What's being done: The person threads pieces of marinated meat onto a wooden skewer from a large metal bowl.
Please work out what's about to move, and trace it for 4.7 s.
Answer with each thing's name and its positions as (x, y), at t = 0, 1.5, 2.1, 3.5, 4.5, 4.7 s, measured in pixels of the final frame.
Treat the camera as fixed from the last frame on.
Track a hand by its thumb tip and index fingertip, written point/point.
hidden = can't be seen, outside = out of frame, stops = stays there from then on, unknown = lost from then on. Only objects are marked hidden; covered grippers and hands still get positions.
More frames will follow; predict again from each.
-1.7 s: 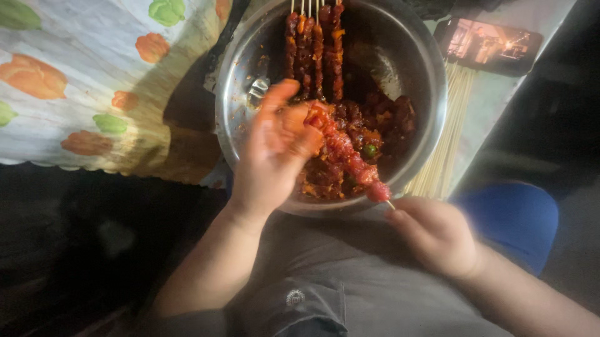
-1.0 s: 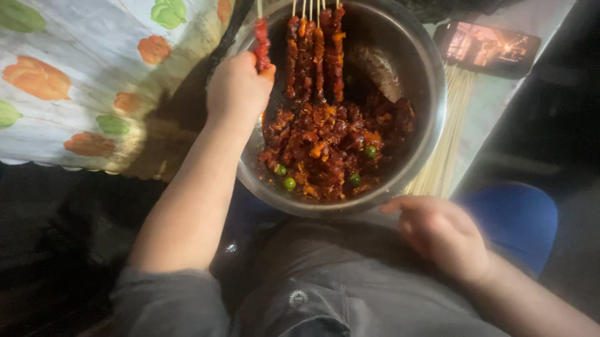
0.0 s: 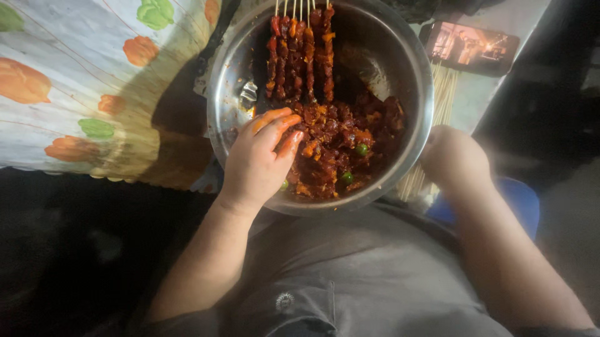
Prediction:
wooden skewer: hidden (375, 150) (356, 160) (350, 170) stops
red marinated meat chunk: hidden (304, 129) (296, 123) (315, 137) (324, 146) (325, 147)
left hand: (298, 134)/(295, 120) (303, 137)/(310, 126) (298, 125)/(305, 123) (298, 122)/(312, 119) (301, 135)/(316, 131) (303, 133)/(316, 132)
right hand: (418, 144)/(423, 156) (404, 200)/(395, 187) (385, 207)/(382, 199) (388, 213)/(383, 207) (386, 217)/(380, 209) (384, 218)/(380, 210)

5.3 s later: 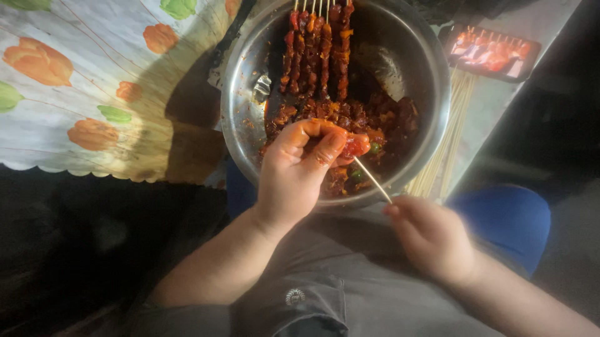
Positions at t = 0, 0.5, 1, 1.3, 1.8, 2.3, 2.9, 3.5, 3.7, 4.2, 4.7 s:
wooden skewer: (360, 163) (366, 160) (372, 152) (377, 148) (373, 148) (369, 151) (373, 150) (368, 152) (372, 150) (362, 158) (351, 164)
red marinated meat chunk: (350, 146) (378, 173) (376, 158) (378, 151) (376, 152) (372, 155) (376, 155) (371, 156) (375, 155) (367, 164) (361, 172)
marinated meat strip: hidden hidden hidden hidden hidden (329, 121) (322, 138) (332, 134) (327, 133) (315, 117) (309, 120)
left hand: (334, 139)/(341, 136) (371, 165)/(381, 158) (346, 150)/(344, 114) (319, 138)/(317, 131) (336, 159)/(334, 156) (318, 137)/(334, 124) (323, 137)/(335, 128) (321, 132)/(330, 120) (327, 142)/(339, 112) (309, 115)/(320, 117) (305, 111)/(318, 118)
right hand: (395, 212)/(391, 207) (396, 211)/(391, 206) (400, 203)/(394, 193) (406, 203)/(395, 194) (403, 205)/(396, 197) (402, 205)/(395, 196) (404, 206)/(397, 196) (403, 205)/(396, 196) (405, 206)/(397, 198) (400, 211)/(395, 202) (394, 215)/(392, 207)

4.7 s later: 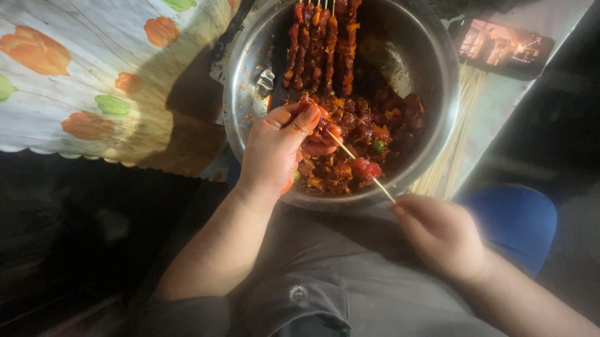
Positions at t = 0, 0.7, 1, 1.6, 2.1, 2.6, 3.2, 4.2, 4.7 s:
wooden skewer: (356, 161) (356, 160) (359, 159) (362, 157) (362, 157) (374, 153) (378, 150) (360, 157) (358, 159)
red marinated meat chunk: (366, 169) (365, 170) (367, 167) (369, 165) (370, 166) (381, 160) (384, 163) (372, 168) (371, 174)
marinated meat strip: (314, 115) (324, 127) (335, 136) (337, 136) (343, 136) (366, 138) (362, 129) (340, 125) (346, 147)
left hand: (310, 106)/(323, 114) (322, 122)/(338, 128) (322, 116)/(339, 119) (315, 118)/(333, 117) (331, 128)/(344, 124) (355, 160)/(370, 143) (347, 127)/(350, 113) (314, 107)/(322, 95) (335, 127)/(338, 119)

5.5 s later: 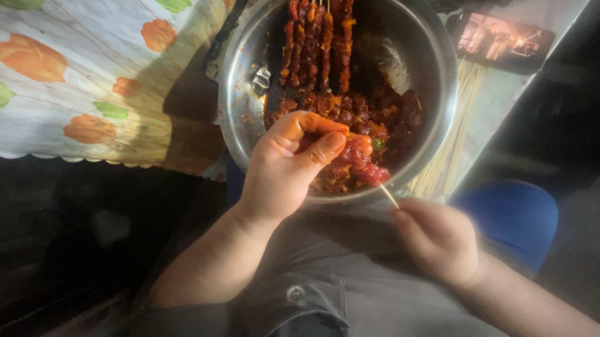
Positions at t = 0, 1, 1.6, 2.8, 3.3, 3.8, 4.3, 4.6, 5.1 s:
wooden skewer: (362, 164) (371, 150) (360, 151) (436, 103) (420, 95) (409, 109) (407, 116) (411, 117) (359, 150)
red marinated meat chunk: (373, 175) (386, 172) (381, 177) (440, 139) (428, 129) (418, 139) (418, 146) (421, 149) (382, 175)
marinated meat strip: (354, 153) (348, 111) (359, 151) (436, 99) (418, 88) (405, 102) (404, 109) (408, 111) (358, 148)
left hand: (333, 139)/(339, 133) (388, 164)/(402, 162) (349, 127)/(365, 127) (393, 166)/(417, 102) (381, 145)/(391, 124) (296, 160)/(297, 158) (354, 154)/(355, 145) (354, 150)/(356, 134) (299, 97)/(313, 84)
right hand: (400, 216)/(397, 208) (402, 210)/(398, 206) (399, 211)/(395, 205) (445, 184)/(435, 178) (432, 170)/(423, 168) (426, 180)/(419, 172) (428, 189)/(422, 181) (430, 190)/(422, 183) (401, 209)/(400, 200)

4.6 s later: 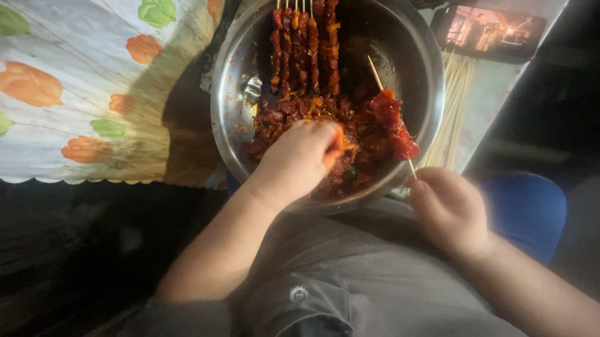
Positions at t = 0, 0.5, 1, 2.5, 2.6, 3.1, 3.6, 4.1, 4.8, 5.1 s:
wooden skewer: (393, 117) (345, 152) (340, 158) (337, 158) (341, 159) (350, 150) (346, 145) (343, 149) (339, 156) (339, 156)
red marinated meat chunk: (405, 147) (369, 175) (366, 180) (364, 181) (367, 182) (369, 172) (365, 172) (369, 182) (369, 187) (369, 187)
marinated meat strip: (389, 111) (344, 150) (341, 160) (340, 162) (344, 163) (354, 154) (349, 150) (344, 161) (346, 163) (347, 166)
marinated meat piece: hidden (289, 112) (290, 116) (304, 139) (311, 140) (322, 118) (319, 109) (315, 114) (308, 133) (325, 148)
left hand: (338, 153)/(338, 137) (278, 105)/(293, 92) (286, 107)/(296, 100) (285, 123)/(310, 123) (291, 126)/(316, 124) (335, 149)/(345, 120) (369, 167)/(378, 167) (338, 143)/(349, 140) (296, 115)/(314, 110) (316, 133)/(333, 124)
right hand: (416, 187)/(409, 181) (390, 207)/(388, 199) (389, 211)/(388, 203) (386, 211)/(383, 204) (386, 213)/(385, 205) (388, 205)/(382, 199) (384, 205)/(381, 197) (383, 208)/(383, 202) (385, 211)/(385, 204) (386, 212)/(386, 205)

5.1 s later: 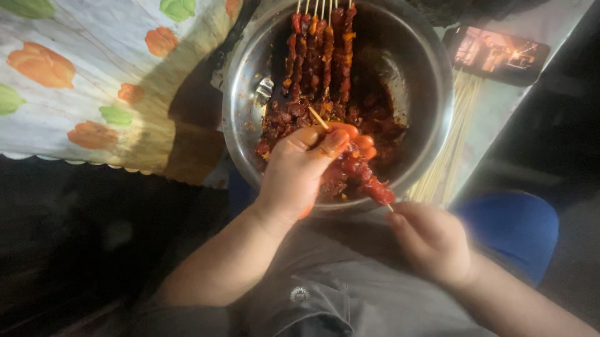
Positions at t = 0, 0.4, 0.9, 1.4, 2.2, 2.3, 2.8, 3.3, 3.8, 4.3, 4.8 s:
wooden skewer: (352, 159) (371, 147) (371, 147) (371, 150) (349, 167) (349, 168) (350, 170) (354, 168) (355, 160) (353, 157) (359, 149)
red marinated meat chunk: (380, 193) (395, 184) (396, 185) (397, 186) (381, 197) (382, 197) (383, 198) (385, 198) (384, 195) (380, 190) (385, 182)
marinated meat strip: (359, 169) (377, 158) (376, 157) (378, 161) (357, 177) (358, 178) (359, 179) (363, 178) (367, 175) (359, 165) (364, 157)
marinated meat piece: (345, 151) (361, 130) (361, 129) (361, 132) (337, 154) (338, 156) (339, 160) (346, 159) (347, 148) (342, 140) (346, 129)
small marinated meat piece: hidden hidden hidden (309, 140) (306, 127) (308, 130) (307, 137) (328, 147) (324, 122) (323, 116) (329, 105)
left hand: (338, 135)/(354, 127) (305, 137)/(303, 131) (318, 180)/(316, 171) (310, 143)/(314, 131) (291, 117)/(303, 112) (290, 119)/(305, 115) (292, 126)/(311, 121) (317, 138)/(328, 131) (344, 157)/(352, 137) (363, 166)/(364, 148) (384, 185)/(379, 133)
right hand: (395, 219)/(395, 212) (408, 211)/(403, 203) (409, 211)/(405, 204) (409, 212)/(406, 205) (399, 221)/(396, 214) (399, 221)/(397, 213) (399, 222)/(395, 214) (400, 220)/(399, 212) (399, 220)/(396, 215) (394, 215)/(393, 209) (400, 209)/(397, 203)

